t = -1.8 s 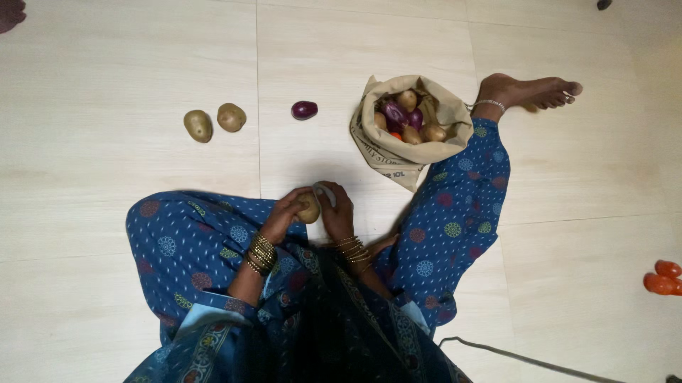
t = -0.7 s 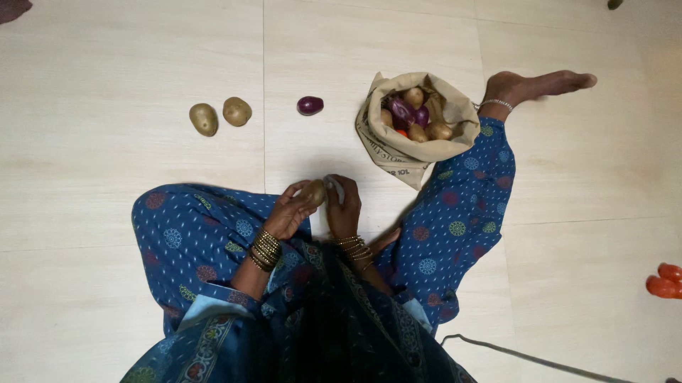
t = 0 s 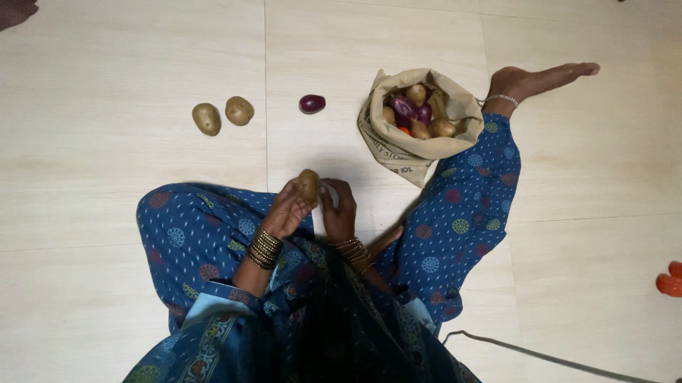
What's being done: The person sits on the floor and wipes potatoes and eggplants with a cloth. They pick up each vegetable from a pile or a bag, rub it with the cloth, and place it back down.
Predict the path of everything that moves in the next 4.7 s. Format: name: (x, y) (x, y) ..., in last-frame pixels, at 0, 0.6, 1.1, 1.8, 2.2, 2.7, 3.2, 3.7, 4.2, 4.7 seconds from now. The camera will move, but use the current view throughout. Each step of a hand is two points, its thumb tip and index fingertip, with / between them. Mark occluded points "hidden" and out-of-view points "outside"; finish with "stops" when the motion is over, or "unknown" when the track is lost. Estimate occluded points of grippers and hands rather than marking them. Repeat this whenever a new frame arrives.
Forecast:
right hand: (323, 189)/(324, 181) (317, 193)/(318, 184) (323, 189)/(323, 180) (326, 185)/(326, 176) (314, 196)/(311, 185) (317, 194)/(317, 182) (319, 191)/(318, 180) (322, 191)/(320, 180) (330, 188)/(329, 179) (326, 188)/(327, 178)

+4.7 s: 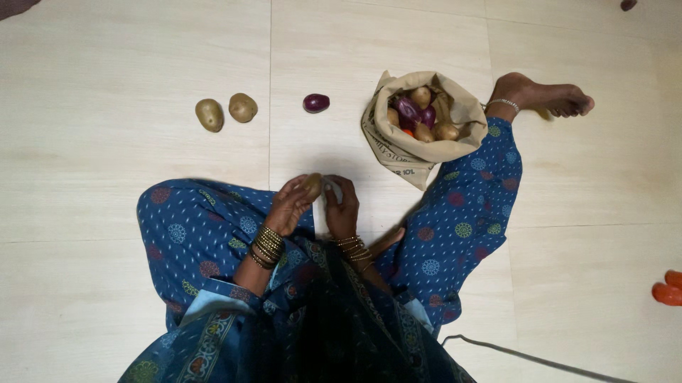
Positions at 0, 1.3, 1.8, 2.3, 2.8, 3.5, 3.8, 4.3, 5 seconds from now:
round brown potato: (312, 186) (307, 188) (251, 151) (237, 138) stops
small grey cloth: (332, 190) (328, 194) (321, 194) (322, 194) (298, 216) (315, 207) (395, 142) (414, 117) (415, 135)
left hand: (306, 187)/(308, 176) (303, 183)/(308, 178) (269, 156)/(239, 141) (252, 149)/(228, 125) (292, 224)/(285, 217) (306, 214)/(299, 210) (356, 133)/(359, 130) (395, 90)/(406, 93) (400, 118)/(399, 120)
right hand: (328, 187)/(329, 178) (325, 189)/(324, 180) (318, 190)/(316, 180) (319, 190)/(317, 182) (291, 223)/(288, 213) (307, 208)/(304, 203) (391, 142)/(395, 129) (412, 119)/(423, 108) (414, 134)/(415, 122)

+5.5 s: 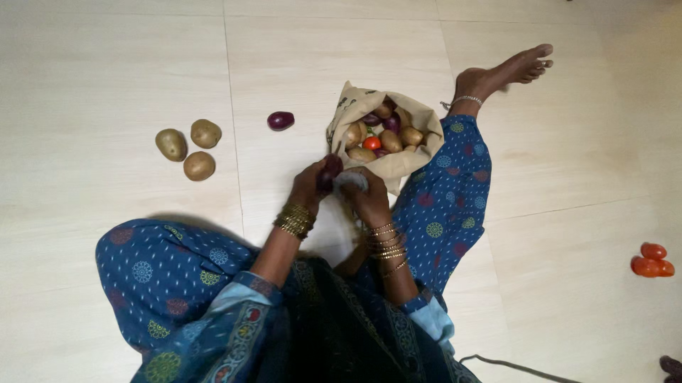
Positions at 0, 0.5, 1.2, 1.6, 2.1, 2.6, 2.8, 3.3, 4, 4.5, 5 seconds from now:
small grey cloth: (351, 181) (314, 208) (295, 211) (289, 216) (275, 229) (278, 226) (285, 221) (283, 224) (296, 216) (284, 221) (285, 221)
purple eggplant with long stem: (329, 173) (285, 221) (283, 217) (279, 214) (270, 209) (269, 209) (274, 213) (273, 209) (280, 210) (274, 209) (268, 206)
left hand: (320, 163)/(329, 162) (273, 218)/(284, 208) (274, 211)/(283, 198) (271, 210)/(277, 195) (262, 204)/(266, 193) (259, 204)/(267, 195) (266, 207)/(274, 197) (261, 202)/(270, 196) (270, 205)/(282, 197) (270, 205)/(276, 194) (262, 203)/(268, 196)
right hand: (347, 186)/(344, 177) (314, 215)/(311, 199) (302, 218)/(291, 200) (298, 222)/(284, 207) (286, 235)/(269, 223) (289, 233)/(272, 221) (296, 231)/(282, 213) (293, 232)/(278, 218) (303, 223)/(291, 208) (295, 229)/(280, 216) (293, 228)/(282, 214)

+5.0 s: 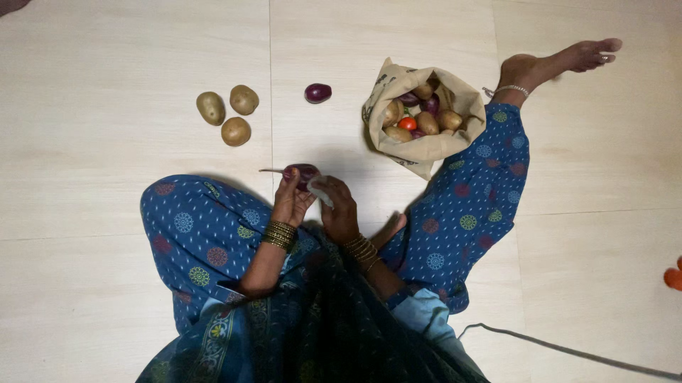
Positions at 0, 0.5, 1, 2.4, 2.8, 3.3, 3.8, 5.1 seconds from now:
small grey cloth: (320, 190) (324, 193) (323, 192) (324, 189) (325, 190) (335, 187) (325, 189) (324, 190)
purple eggplant with long stem: (302, 176) (304, 175) (308, 178) (314, 180) (308, 176) (319, 185) (312, 177) (309, 180)
left hand: (296, 172)/(301, 167) (298, 173)/(301, 168) (299, 173)/(304, 168) (309, 178)/(313, 167) (300, 173)/(306, 166) (313, 181)/(322, 174) (302, 174)/(310, 170) (304, 173)/(313, 168)
right hand: (326, 198)/(318, 183) (324, 197)/(318, 183) (326, 197)/(318, 182) (332, 198)/(321, 181) (330, 197)/(320, 181) (338, 192)/(330, 175) (331, 196)/(321, 181) (330, 196)/(319, 180)

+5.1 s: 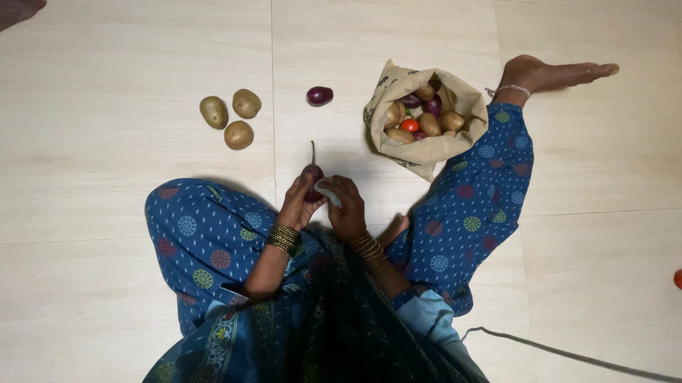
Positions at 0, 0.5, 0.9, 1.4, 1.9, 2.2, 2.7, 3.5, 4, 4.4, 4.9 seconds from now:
small grey cloth: (327, 191) (321, 195) (342, 186) (332, 192) (322, 195) (338, 185) (324, 192) (322, 193) (337, 189) (330, 193) (332, 196)
purple eggplant with long stem: (312, 182) (306, 179) (325, 191) (318, 184) (309, 177) (324, 184) (315, 175) (314, 177) (317, 184) (313, 188) (312, 193)
left hand: (307, 175)/(316, 170) (292, 169)/(308, 168) (315, 180)/(328, 175) (309, 178)/(319, 174) (300, 174)/(309, 166) (315, 181)/(320, 169) (304, 177)/(311, 169) (309, 181)/(307, 166) (314, 183)/(314, 168) (304, 175)/(314, 173) (301, 171)/(314, 176)
right hand: (333, 198)/(322, 182) (328, 204)/(317, 188) (343, 192)/(337, 175) (337, 199)/(327, 182) (330, 204)/(318, 189) (343, 193)/(334, 176) (332, 200)/(320, 186) (332, 205)/(319, 189) (337, 194)/(330, 178) (333, 197)/(324, 183) (333, 202)/(324, 186)

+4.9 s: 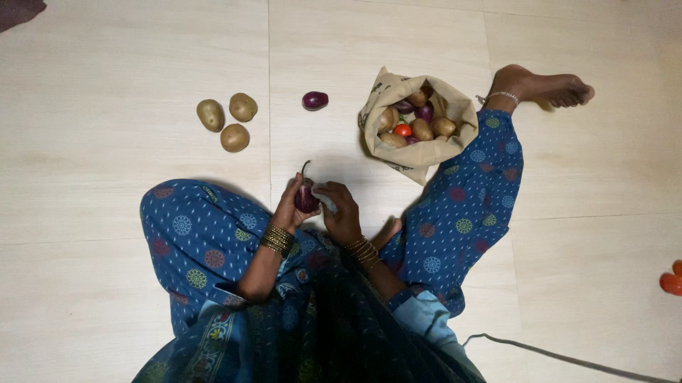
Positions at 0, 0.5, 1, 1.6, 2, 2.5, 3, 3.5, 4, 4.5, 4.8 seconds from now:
small grey cloth: (325, 199) (314, 199) (314, 196) (325, 192) (316, 195) (315, 195) (332, 189) (326, 192) (314, 197) (310, 198) (323, 193)
purple eggplant with long stem: (306, 196) (301, 188) (304, 189) (314, 191) (306, 183) (303, 184) (316, 193) (312, 191) (304, 184) (300, 181) (309, 185)
left hand: (295, 174)/(308, 180) (289, 171)/(302, 174) (294, 175)/(303, 176) (309, 180)/(319, 178) (298, 176)/(307, 174) (294, 175)/(305, 173) (310, 182)/(321, 178) (306, 181)/(315, 176) (296, 176)/(304, 170) (292, 174)/(299, 169) (301, 178)/(309, 173)

